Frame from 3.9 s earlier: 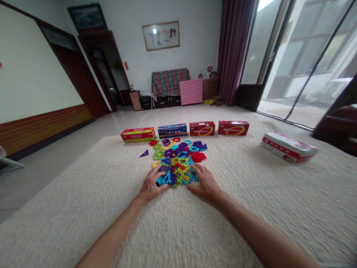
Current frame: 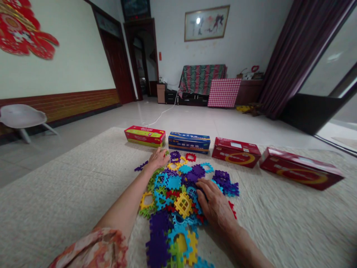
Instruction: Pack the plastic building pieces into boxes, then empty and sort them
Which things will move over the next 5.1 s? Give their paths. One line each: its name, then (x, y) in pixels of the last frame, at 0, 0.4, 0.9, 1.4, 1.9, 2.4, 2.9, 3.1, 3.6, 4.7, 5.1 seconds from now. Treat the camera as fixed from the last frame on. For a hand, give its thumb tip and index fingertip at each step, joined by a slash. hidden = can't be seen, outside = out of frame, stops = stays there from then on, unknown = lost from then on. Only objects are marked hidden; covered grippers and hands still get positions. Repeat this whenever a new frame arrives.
pile of colorful plastic building pieces: (181, 201) (181, 202) (184, 205) (184, 206) (184, 207) (184, 206) (186, 207) (186, 207) (185, 209) (185, 206) (185, 217)
left hand: (168, 156)/(167, 151) (167, 160)/(168, 155) (184, 164)/(187, 158) (179, 164)/(179, 158) (180, 161)/(180, 163) (178, 159)/(181, 157) (178, 163)/(183, 159) (177, 163)/(183, 161) (175, 166)/(181, 160) (176, 173)/(181, 165) (178, 194)/(184, 180)
right hand: (198, 189)/(194, 184) (199, 189)/(196, 184) (235, 175)/(233, 170) (220, 179)/(221, 172) (222, 179)/(223, 170) (233, 172)/(234, 167) (212, 173)/(211, 165) (205, 173)/(204, 163) (209, 178)/(203, 164) (202, 174)/(200, 171) (219, 230)/(219, 215)

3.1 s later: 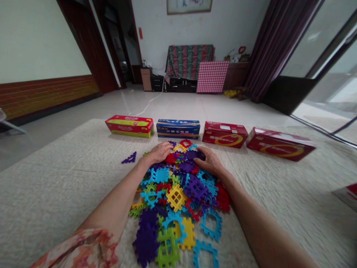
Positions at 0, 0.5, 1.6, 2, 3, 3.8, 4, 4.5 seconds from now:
pile of colorful plastic building pieces: (179, 192) (179, 194) (178, 192) (178, 202) (176, 198) (176, 198) (176, 203) (176, 203)
left hand: (167, 151)/(174, 148) (166, 154)/(172, 147) (167, 161)/(171, 152) (170, 182)/(175, 167) (198, 217)/(202, 198) (172, 182)/(173, 170) (183, 211)/(181, 198) (176, 207)/(177, 206)
right hand: (196, 158)/(195, 148) (201, 162)/(194, 149) (193, 159)/(191, 157) (211, 209)/(211, 196) (219, 207)/(217, 194) (216, 214)/(213, 199) stops

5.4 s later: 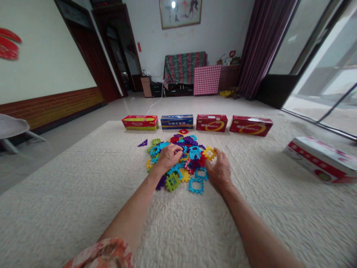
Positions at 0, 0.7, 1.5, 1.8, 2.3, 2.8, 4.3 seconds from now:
yellow plastic building piece: hidden hidden hidden hidden (185, 153) (195, 155) (212, 158)
left hand: (181, 153)/(184, 152) (180, 158)/(186, 153) (180, 157)/(187, 151) (182, 157)/(187, 154) (181, 153)/(184, 153) (192, 157)/(195, 156) (182, 154)/(187, 152)
right hand: (206, 159)/(212, 148) (192, 168)/(189, 162) (193, 167)/(190, 165) (193, 166)/(190, 165) (194, 165)/(192, 158) (195, 165)/(197, 150) (209, 161)/(211, 153)

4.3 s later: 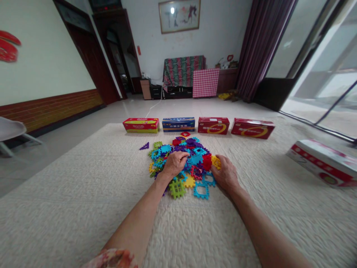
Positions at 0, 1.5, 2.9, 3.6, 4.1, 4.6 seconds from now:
yellow open-frame building piece: hidden hidden (171, 145) (171, 137) (205, 156) (216, 165)
yellow cutout building piece: hidden (183, 137) hidden (182, 130) (213, 157) (220, 166)
left hand: (185, 158)/(190, 156) (181, 142)/(182, 143) (171, 145)/(171, 145) (169, 134)/(170, 133) (199, 152)/(199, 151) (210, 161)/(211, 159)

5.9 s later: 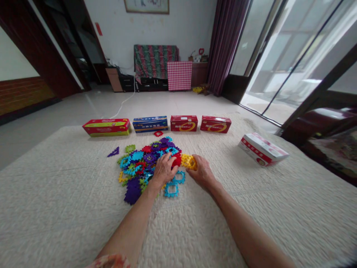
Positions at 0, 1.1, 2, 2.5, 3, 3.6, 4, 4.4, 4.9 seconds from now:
yellow open-frame building piece: (189, 162) (200, 151) stops
yellow arch-frame building piece: (122, 177) (122, 177) (119, 176) (112, 170) (150, 166) (145, 161) (148, 164) (152, 162) (163, 163)
solid yellow square building piece: (160, 183) (160, 183) (160, 183) (160, 183) (160, 183) (159, 183) (160, 182) (165, 166) (167, 164)
left hand: (176, 166)/(177, 159) (172, 159)/(174, 152) (122, 174)/(124, 176) (110, 169)/(110, 164) (149, 162)/(152, 157) (143, 159)/(145, 153) (147, 161)/(151, 156) (151, 159)/(154, 153) (161, 159)/(165, 155)
right hand: (189, 168)/(190, 157) (184, 160)/(180, 153) (179, 164)/(177, 161) (179, 163)/(177, 162) (180, 164)/(177, 162) (161, 187)/(157, 180) (160, 187)/(155, 176) (166, 172)/(166, 161) (168, 169)/(169, 161)

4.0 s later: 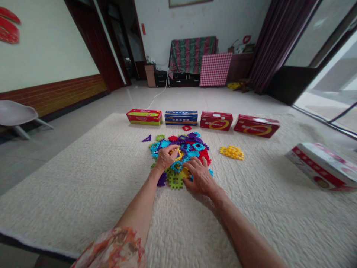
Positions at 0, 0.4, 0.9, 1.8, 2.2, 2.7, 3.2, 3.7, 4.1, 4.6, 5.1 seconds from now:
yellow arch-frame building piece: (177, 154) (181, 153) (192, 156) (227, 148) hidden hidden hidden hidden hidden hidden hidden
solid yellow square building piece: (185, 173) (193, 159) (196, 158) (230, 150) (235, 152) stops
solid yellow square building piece: hidden hidden hidden hidden hidden (179, 155) (179, 155) (180, 157) (181, 152) (197, 158) (197, 159)
left hand: (176, 151)/(179, 147) (179, 150)/(183, 145) (189, 152)/(193, 149) (175, 147)/(178, 145) (184, 157)/(186, 151) (174, 152)/(174, 151) (178, 159)/(179, 156) (177, 161)/(179, 160) (179, 152)/(181, 155) (195, 155)/(191, 161) (195, 156)/(193, 161)
right hand: (185, 178)/(181, 167) (193, 165)/(196, 154) (196, 163)/(198, 155) (224, 152)/(229, 146) (208, 156)/(208, 149) (196, 163)/(196, 157) (195, 163)/(196, 161) (196, 162)/(196, 163) (197, 162)/(196, 157) (191, 165)/(196, 148) (193, 164)/(196, 150)

